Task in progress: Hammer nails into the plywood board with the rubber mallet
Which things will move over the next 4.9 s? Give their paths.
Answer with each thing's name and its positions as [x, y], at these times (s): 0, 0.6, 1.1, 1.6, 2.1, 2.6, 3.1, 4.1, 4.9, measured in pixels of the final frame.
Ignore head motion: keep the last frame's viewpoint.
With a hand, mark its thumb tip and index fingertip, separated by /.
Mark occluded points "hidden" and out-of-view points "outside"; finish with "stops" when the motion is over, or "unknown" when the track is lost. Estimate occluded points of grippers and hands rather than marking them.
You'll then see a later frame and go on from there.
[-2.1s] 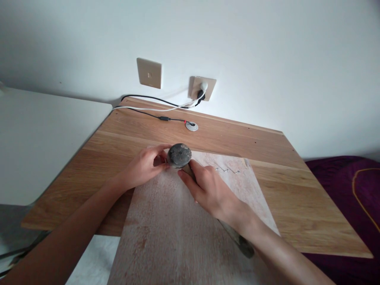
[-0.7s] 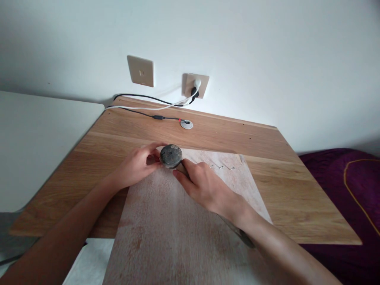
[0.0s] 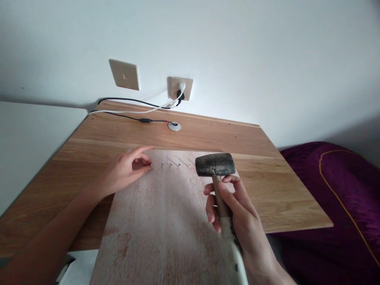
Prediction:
rubber mallet: [222, 202] [217, 214] [288, 182] stops
plywood board: [175, 222] [175, 222] [175, 222] [187, 211] [240, 192] [261, 184] [267, 181] stops
left hand: [151, 165]/[155, 150] [153, 165]/[155, 154] [125, 181]/[129, 163] [131, 202]/[140, 177] [213, 171]/[214, 167] [221, 154]/[221, 153] [166, 133]/[166, 130] [175, 127]/[166, 137] [154, 119]/[150, 128]
right hand: [218, 180]/[223, 183] [222, 199]/[219, 194] [226, 217]/[220, 207] unknown

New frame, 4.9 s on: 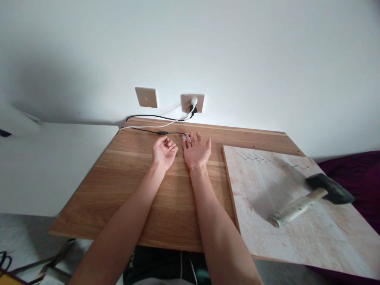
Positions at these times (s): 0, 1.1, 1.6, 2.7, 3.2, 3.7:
left hand: [169, 134]/[165, 142] [168, 135]/[168, 139] [169, 136]/[169, 140] [174, 137]/[173, 140] [188, 143]/[186, 146] [189, 143]/[185, 146]
right hand: [209, 139]/[199, 134] [210, 140]/[207, 138] [220, 144]/[220, 139] [197, 137]/[196, 137] unknown

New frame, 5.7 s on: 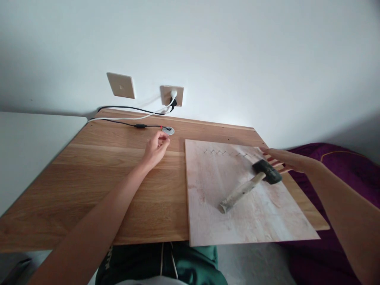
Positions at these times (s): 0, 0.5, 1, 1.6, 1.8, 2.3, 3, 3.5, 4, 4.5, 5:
small metal nail: [205, 152] [205, 152] [205, 152] [141, 152] [140, 151] [139, 151] stops
left hand: [169, 140]/[168, 138] [141, 137]/[139, 134] [136, 142]/[137, 143] [137, 152]/[143, 149] [135, 150]/[141, 148] [135, 151]/[138, 152] stops

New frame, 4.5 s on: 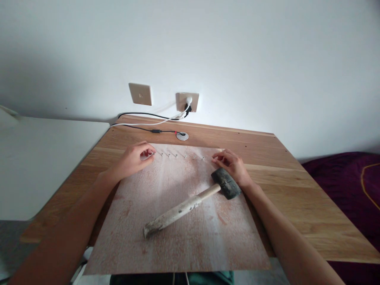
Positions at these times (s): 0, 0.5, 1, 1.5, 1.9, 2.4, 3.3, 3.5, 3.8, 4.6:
small metal nail: [154, 154] [154, 154] [162, 158] [170, 177] [166, 177] stops
small metal nail: [162, 154] [162, 154] [162, 154] [162, 154] [162, 154] [162, 155] [167, 157] [174, 175] [172, 180] [172, 180]
small metal nail: [213, 159] [213, 159] [216, 156] [189, 181] [186, 179] [186, 179] [186, 179] [186, 179] [186, 179] hidden
left hand: [152, 155]/[154, 155] [152, 155]/[153, 156] [161, 158]/[161, 160] [171, 173]/[169, 176] [158, 154]/[161, 153] [161, 155]/[165, 156] [166, 157]/[164, 161] [174, 171]/[170, 175] [168, 160]/[171, 157] [169, 156]/[174, 156]
right hand: [212, 159]/[211, 159] [215, 159]/[211, 160] [217, 154]/[215, 155] [188, 177]/[187, 182] [199, 150]/[196, 149] [200, 155]/[198, 154] [200, 156]/[198, 154] [201, 156]/[198, 154] [203, 154]/[198, 154] [194, 155]/[194, 157]

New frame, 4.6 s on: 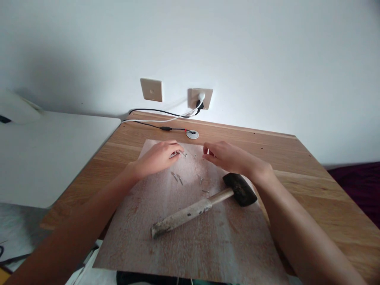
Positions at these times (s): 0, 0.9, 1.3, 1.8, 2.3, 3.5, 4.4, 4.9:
small metal nail: [179, 153] [178, 154] [187, 168] stops
left hand: [177, 155]/[183, 155] [178, 154]/[178, 156] [184, 159]/[179, 163] [183, 156]/[187, 157] [181, 153]/[184, 156] [184, 153]/[181, 156] [184, 159]/[178, 164] [184, 159]/[178, 164]
right hand: [204, 155]/[204, 157] [206, 155]/[203, 159] [193, 167]/[194, 170] [192, 155]/[191, 157] [194, 153]/[192, 156] [191, 176]/[187, 169] [200, 182]/[195, 179] [195, 187]/[185, 189]

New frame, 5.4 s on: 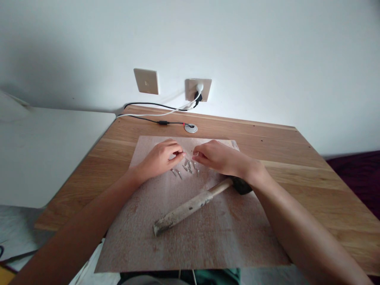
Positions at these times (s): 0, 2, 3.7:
plywood board: [188, 192] [164, 188] [134, 182]
left hand: [183, 153]/[178, 159] [107, 218]/[117, 195] [82, 160]/[80, 161]
right hand: [193, 157]/[197, 163] [225, 188]/[220, 170] [200, 192]/[195, 191]

